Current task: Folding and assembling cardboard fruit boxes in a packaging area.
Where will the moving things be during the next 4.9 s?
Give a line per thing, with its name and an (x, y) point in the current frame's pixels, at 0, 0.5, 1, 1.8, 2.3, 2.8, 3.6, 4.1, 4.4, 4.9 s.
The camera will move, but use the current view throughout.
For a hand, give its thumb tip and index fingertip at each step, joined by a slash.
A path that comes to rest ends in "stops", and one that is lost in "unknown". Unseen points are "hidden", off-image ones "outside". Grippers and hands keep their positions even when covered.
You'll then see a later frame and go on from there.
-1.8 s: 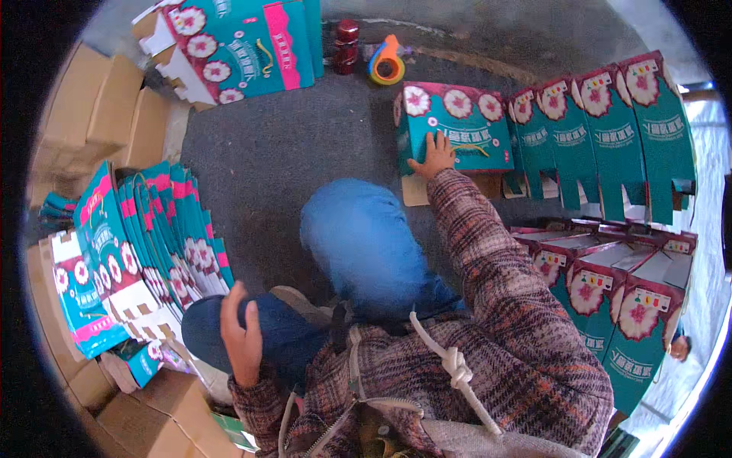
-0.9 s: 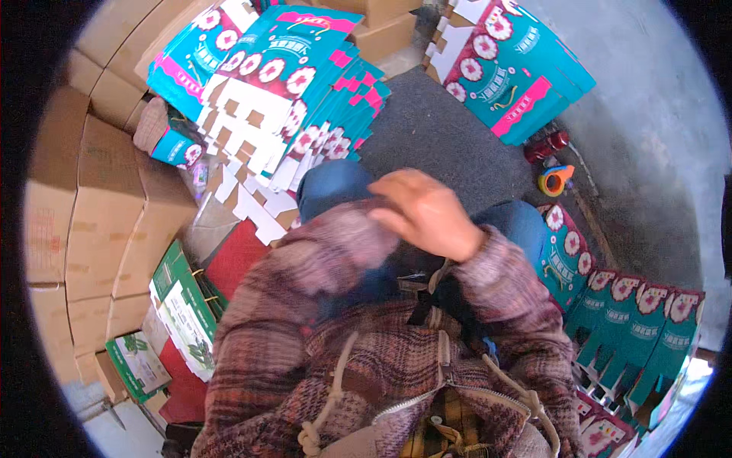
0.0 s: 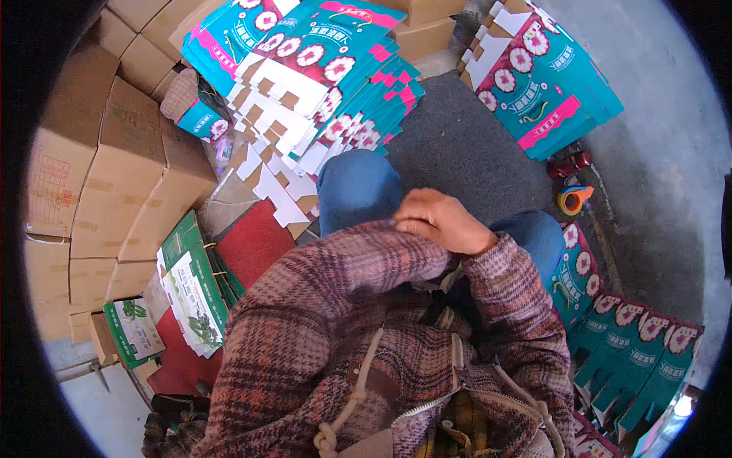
teal and pink cardboard fruit box: (313, 48) (313, 48) (313, 48) (312, 51) (374, 97) (474, 136) (486, 192) (485, 175) (477, 177) (473, 172)
left hand: (470, 239)/(475, 232) (481, 256)/(483, 249) (448, 180)/(444, 175) (329, 83)/(327, 74) (419, 154)/(417, 132) (352, 163)/(370, 124) (477, 198)/(480, 187) (420, 186)/(443, 153) (414, 207)/(456, 183) (423, 234)/(442, 199)
right hand: (400, 227)/(399, 221) (367, 254)/(370, 251) (471, 183)/(470, 172) (497, 185)/(499, 179) (435, 111)/(417, 118) (572, 154)/(555, 147) (501, 172)/(499, 170) (542, 148)/(537, 149) (535, 141)/(533, 140) (531, 140)/(529, 142)

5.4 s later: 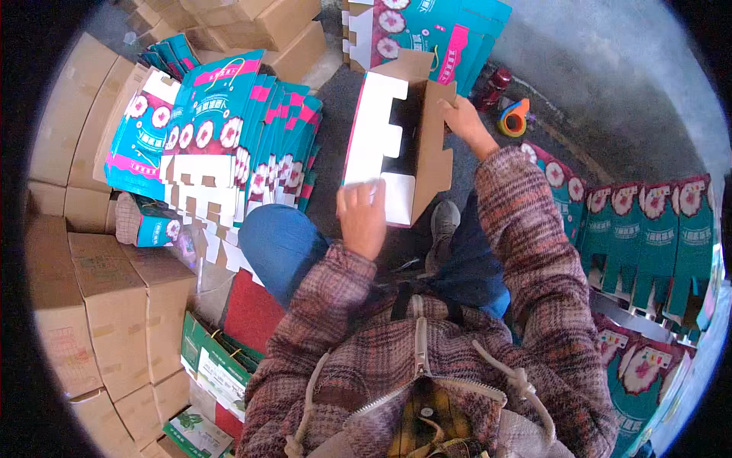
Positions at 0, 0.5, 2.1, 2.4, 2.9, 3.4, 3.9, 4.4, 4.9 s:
teal and pink cardboard fruit box: (398, 143) (394, 144) (381, 154) (384, 175) (385, 119) (407, 171) (398, 159) (402, 167) (403, 163)
left hand: (391, 201)/(381, 180) (402, 217)/(399, 192) (291, 171)/(303, 167) (308, 183)/(329, 178) (296, 170)/(309, 162) (318, 174)/(325, 167) (362, 169)/(347, 172) (331, 177)/(329, 172) (330, 171)/(337, 172)
right hand: (441, 98)/(439, 101) (446, 103)/(444, 105) (432, 97)/(441, 88) (446, 97)/(448, 119) (488, 90)/(476, 104) (467, 126)/(463, 129) (433, 126)/(446, 134) (442, 114)/(457, 114) (446, 152)/(459, 135)

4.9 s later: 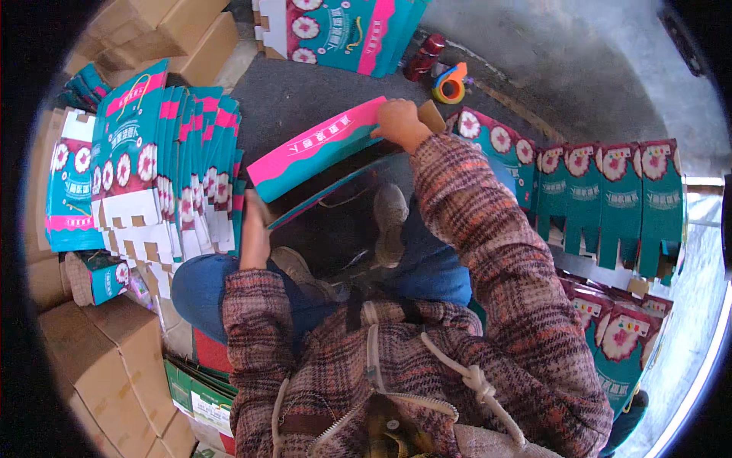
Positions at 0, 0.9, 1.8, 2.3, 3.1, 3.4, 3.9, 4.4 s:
teal and pink cardboard fruit box: (326, 160) (327, 157) (503, 154) (511, 166) (518, 171) stops
left hand: (247, 191)/(257, 185) (269, 187)/(274, 191) (462, 185)/(462, 164) (458, 168)/(460, 166) (233, 223)/(214, 219) (217, 210)/(204, 205) (266, 187)/(250, 189) (264, 187)/(249, 188)
right hand: (372, 137)/(384, 115) (367, 129)/(387, 114) (552, 197)/(544, 197) (556, 209)/(558, 218) (389, 181)/(382, 157) (337, 187)/(342, 177) (342, 193)/(347, 186) (341, 192)/(346, 185)

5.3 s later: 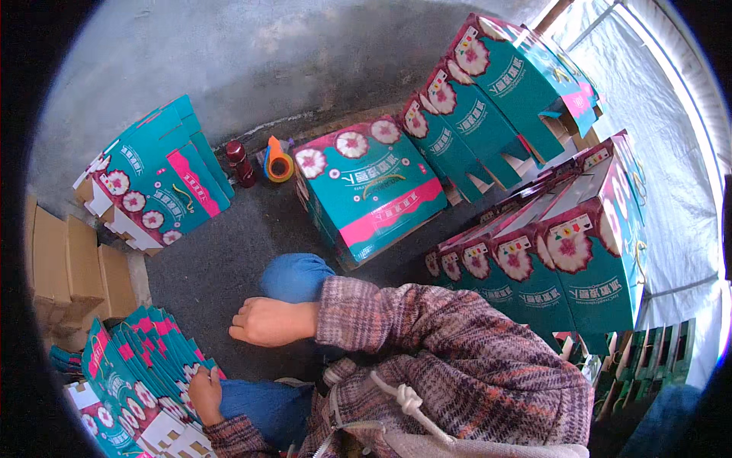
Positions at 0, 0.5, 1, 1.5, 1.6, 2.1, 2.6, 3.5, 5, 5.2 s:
left hand: (214, 366)/(208, 374) (211, 364)/(204, 367) (205, 354)/(197, 355) (206, 365)/(202, 377) (207, 363)/(203, 375) (208, 353)/(205, 366) (213, 351)/(205, 359) (214, 346)/(206, 355) (276, 293)/(253, 288) (277, 294)/(252, 287)
right hand: (250, 337)/(248, 329) (251, 336)/(248, 328) (254, 329)/(252, 322) (261, 324)/(249, 316) (260, 323)/(248, 315) (251, 330)/(241, 326) (472, 56)/(496, 49) (522, 35)/(518, 38) (356, 182)/(364, 158) (356, 184)/(365, 159)

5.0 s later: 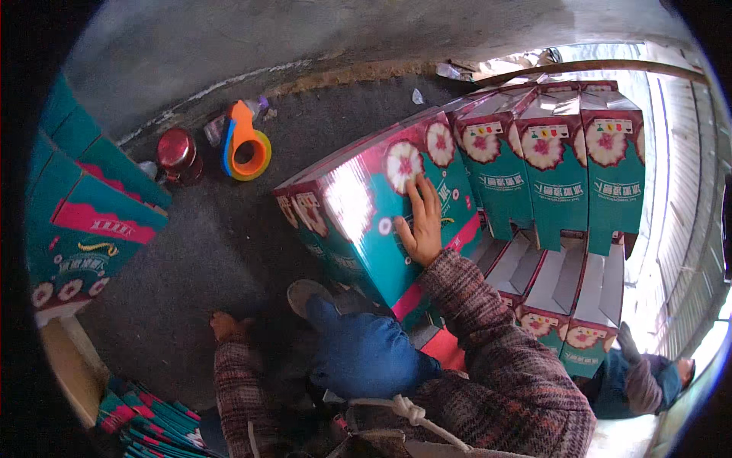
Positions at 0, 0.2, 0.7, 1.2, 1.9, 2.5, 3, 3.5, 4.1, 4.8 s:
left hand: (249, 318)/(216, 311) (251, 319)/(214, 311) (248, 321)/(213, 311) (252, 318)/(220, 315) (247, 317)/(210, 308) (249, 315)/(212, 305) (236, 313)/(208, 306) (255, 358)/(236, 351) outside outside

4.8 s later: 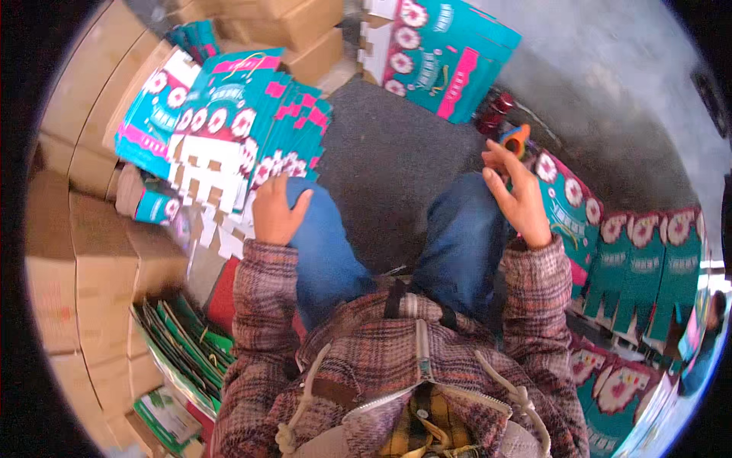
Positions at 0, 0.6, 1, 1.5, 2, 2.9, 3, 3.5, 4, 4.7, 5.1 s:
teal and pink cardboard fruit box: (220, 114) (220, 114) (222, 117) (246, 115) (317, 114) (432, 184) (443, 189) (416, 176) (420, 197) (415, 151) (401, 150)
left hand: (306, 190)/(283, 173) (242, 176)/(247, 177) (242, 146)/(232, 139) (276, 141)/(267, 124) (260, 159)/(260, 137) (290, 217)/(313, 175) (315, 213)/(333, 176) (382, 193)/(382, 199) (405, 192)/(408, 169) (351, 195)/(370, 159) (354, 209)/(374, 169)
right hand: (486, 171)/(492, 141) (454, 163)/(456, 150) (447, 158)/(444, 144) (377, 131)/(377, 129) (380, 99)/(367, 101) (519, 173)/(502, 165) (525, 181)/(512, 173) (515, 125)/(482, 133) (445, 171)/(438, 179) (462, 102)/(460, 110) (447, 88)/(449, 82)

